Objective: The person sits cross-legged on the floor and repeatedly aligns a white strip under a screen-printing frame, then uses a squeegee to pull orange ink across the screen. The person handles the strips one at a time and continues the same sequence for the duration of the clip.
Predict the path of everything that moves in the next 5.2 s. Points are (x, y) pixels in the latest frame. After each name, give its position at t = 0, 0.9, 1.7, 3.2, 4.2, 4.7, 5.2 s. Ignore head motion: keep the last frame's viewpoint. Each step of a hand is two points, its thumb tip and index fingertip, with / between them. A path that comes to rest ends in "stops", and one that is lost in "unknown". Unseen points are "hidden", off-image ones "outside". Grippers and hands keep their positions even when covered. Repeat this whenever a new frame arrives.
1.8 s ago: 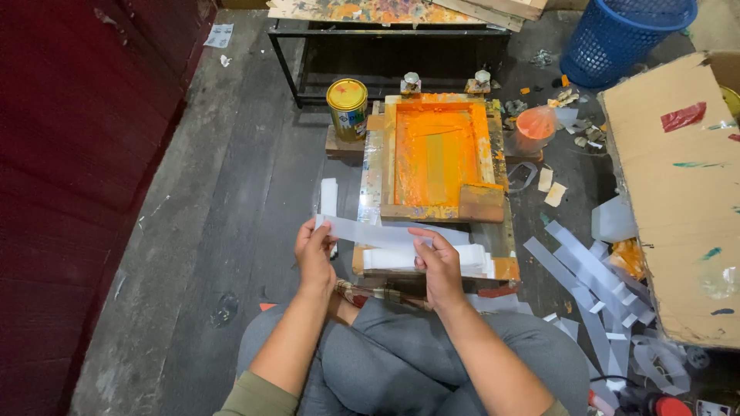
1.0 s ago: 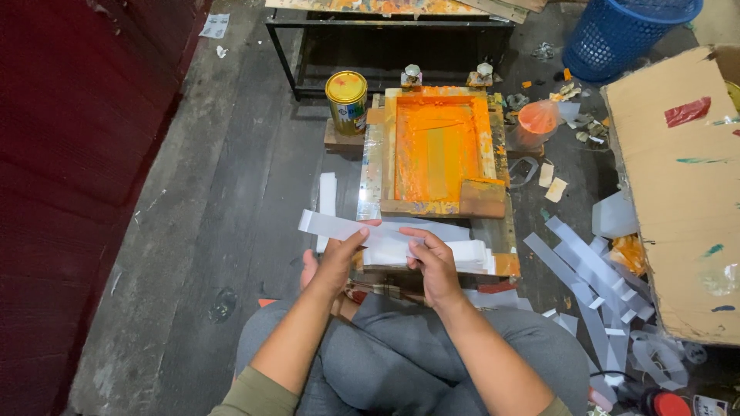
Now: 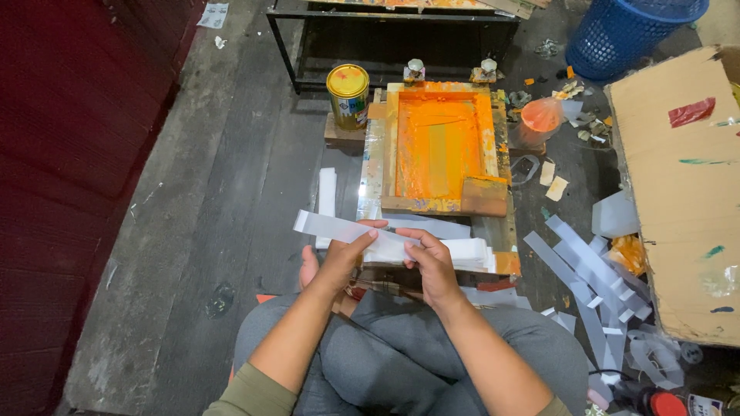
translucent white strip: (355, 232) (352, 235) (352, 235) (397, 229) (407, 221) (394, 232) (367, 208)
left hand: (379, 233)/(385, 226) (382, 236)/(390, 228) (385, 239)/(391, 231) (371, 217)/(359, 218) (355, 219)/(353, 213) (343, 230)/(345, 219) (323, 222)/(334, 211)
right hand: (407, 242)/(400, 228) (405, 243)/(398, 230) (397, 246)/(394, 230) (451, 227)/(454, 213) (459, 216)/(470, 201) (448, 229)/(460, 208) (428, 188)/(431, 176)

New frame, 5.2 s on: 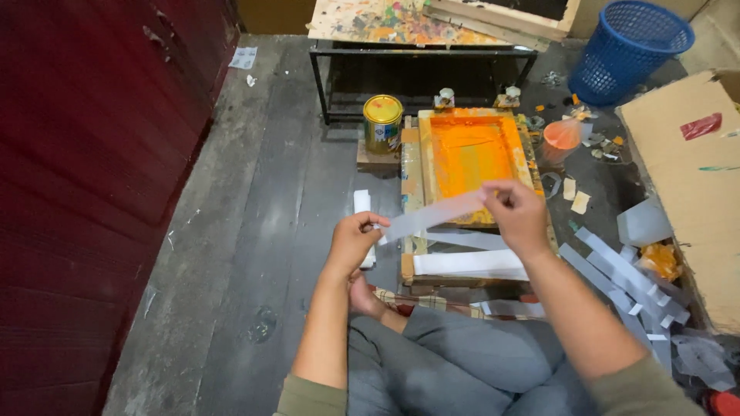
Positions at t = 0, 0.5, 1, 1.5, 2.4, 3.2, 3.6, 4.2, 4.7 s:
translucent white strip: (434, 215) (379, 175) (352, 206) (353, 215) (355, 219) (368, 237) hidden hidden hidden
translucent white strip: hidden hidden hidden hidden hidden (457, 266) (457, 266) (461, 266) (483, 243)
left hand: (379, 234)/(389, 224) (363, 218)/(367, 207) (364, 244)/(365, 246) (365, 250)/(363, 253) (374, 253)/(371, 243) (447, 264)/(445, 225) (432, 278)/(435, 267) (437, 277)/(439, 272) (435, 248)/(429, 237)
right hand: (483, 196)/(487, 185) (396, 134)/(392, 122) (357, 182)/(350, 179) (364, 204)/(349, 190) (348, 211)/(344, 191) (489, 273)/(480, 256) (482, 276)/(476, 266) (483, 269)/(482, 269) (525, 239)/(530, 226)

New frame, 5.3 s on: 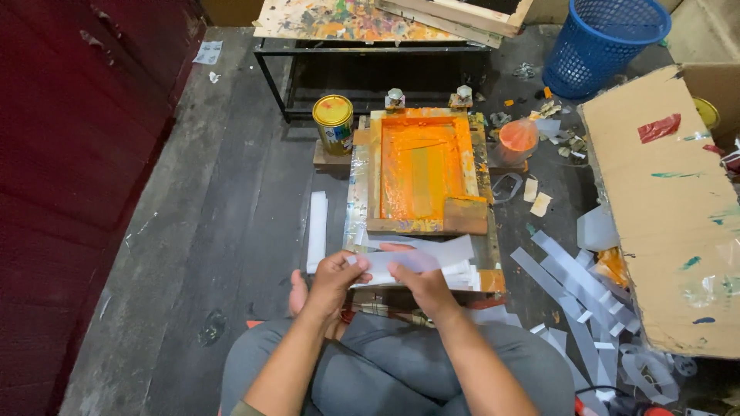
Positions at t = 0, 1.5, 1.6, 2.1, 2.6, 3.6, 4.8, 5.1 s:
translucent white strip: (410, 255) (361, 251) (358, 251) (360, 265) (369, 248) (390, 247) (392, 259) (404, 260)
left hand: (367, 262)/(361, 263) (323, 247)/(331, 242) (332, 254)/(344, 252) (384, 271)/(384, 259) (340, 248)/(340, 259) (333, 266)/(339, 252) (338, 268)/(336, 256) (351, 263)/(348, 251)
right hand: (389, 265)/(385, 253) (419, 248)/(408, 237) (417, 250)/(405, 239) (396, 267)/(384, 251) (423, 251)/(414, 235) (442, 245)/(439, 239) (436, 250)/(427, 253) (404, 258)/(398, 258)

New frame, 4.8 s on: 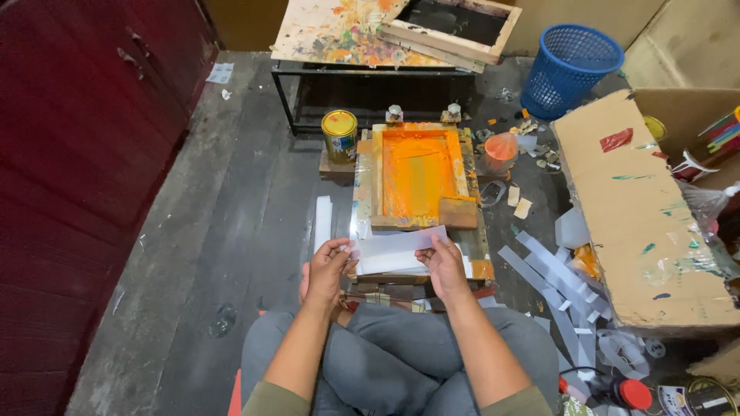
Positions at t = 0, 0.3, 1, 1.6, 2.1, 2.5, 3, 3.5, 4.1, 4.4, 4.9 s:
translucent white strip: (397, 243) (407, 243) (420, 249) (386, 241) (404, 243) (404, 242) (403, 257) (412, 258) (422, 199) stops
orange-inked wooden screen-printing frame: (420, 177) (420, 177) (420, 177) (420, 177) (420, 177) (420, 177) (418, 176) (422, 153) (424, 140) stops
left hand: (350, 249)/(348, 241) (362, 246)/(357, 237) (374, 248)/(368, 239) (345, 243)/(338, 234) (375, 272)/(378, 250) (395, 286)/(400, 272) (395, 288)/(402, 274) (404, 285)/(410, 273) (420, 226)/(410, 215) (435, 234)/(426, 221) (435, 236)/(420, 221)
right hand: (434, 235)/(427, 238) (407, 242)/(402, 243) (397, 248)/(393, 243) (434, 234)/(432, 225) (443, 216)/(440, 208) (410, 190)/(406, 185) (434, 231)/(428, 196) (440, 197)/(448, 178) (444, 168)/(457, 148) stops

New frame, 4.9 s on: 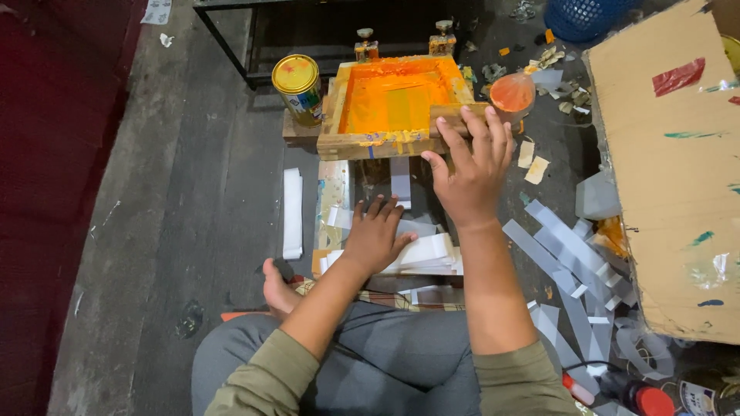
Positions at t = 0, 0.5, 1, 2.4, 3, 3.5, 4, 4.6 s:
orange-inked wooden screen-printing frame: (398, 105) (398, 111) (401, 145) stops
wooden squeegee: (458, 120) (458, 120) (449, 190) (393, 167) (401, 208) (391, 144) (396, 202) (397, 152)
left hand: (416, 234)/(400, 209) (401, 263)/(379, 223) (329, 268)/(316, 236) (344, 238)/(338, 212) (338, 246)/(330, 217) (349, 242)/(341, 213) (342, 256)/(335, 226) (347, 246)/(336, 216)
right hand: (422, 152)/(438, 122) (422, 163)/(437, 132) (419, 215)/(420, 176) (390, 181)/(385, 159) (403, 221)/(388, 188) (395, 151)/(382, 132) (400, 213)/(388, 200) (403, 159)/(393, 149)

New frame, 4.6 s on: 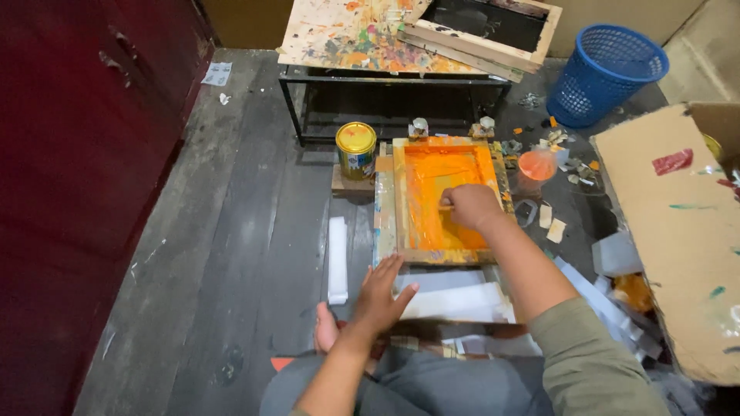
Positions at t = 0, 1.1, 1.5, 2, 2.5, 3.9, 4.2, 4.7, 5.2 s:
wooden squeegee: (454, 205) (459, 247) (458, 226) (449, 230) (454, 250) (455, 249) (455, 236) (448, 209) (456, 250)
right hand: (456, 211)/(445, 203) (452, 271)/(442, 235) (461, 225)/(447, 222) (447, 237)/(437, 220) (455, 270)/(438, 240) (458, 270)/(439, 240) (456, 248)/(451, 238) (446, 220)/(439, 201) (458, 272)/(444, 240)

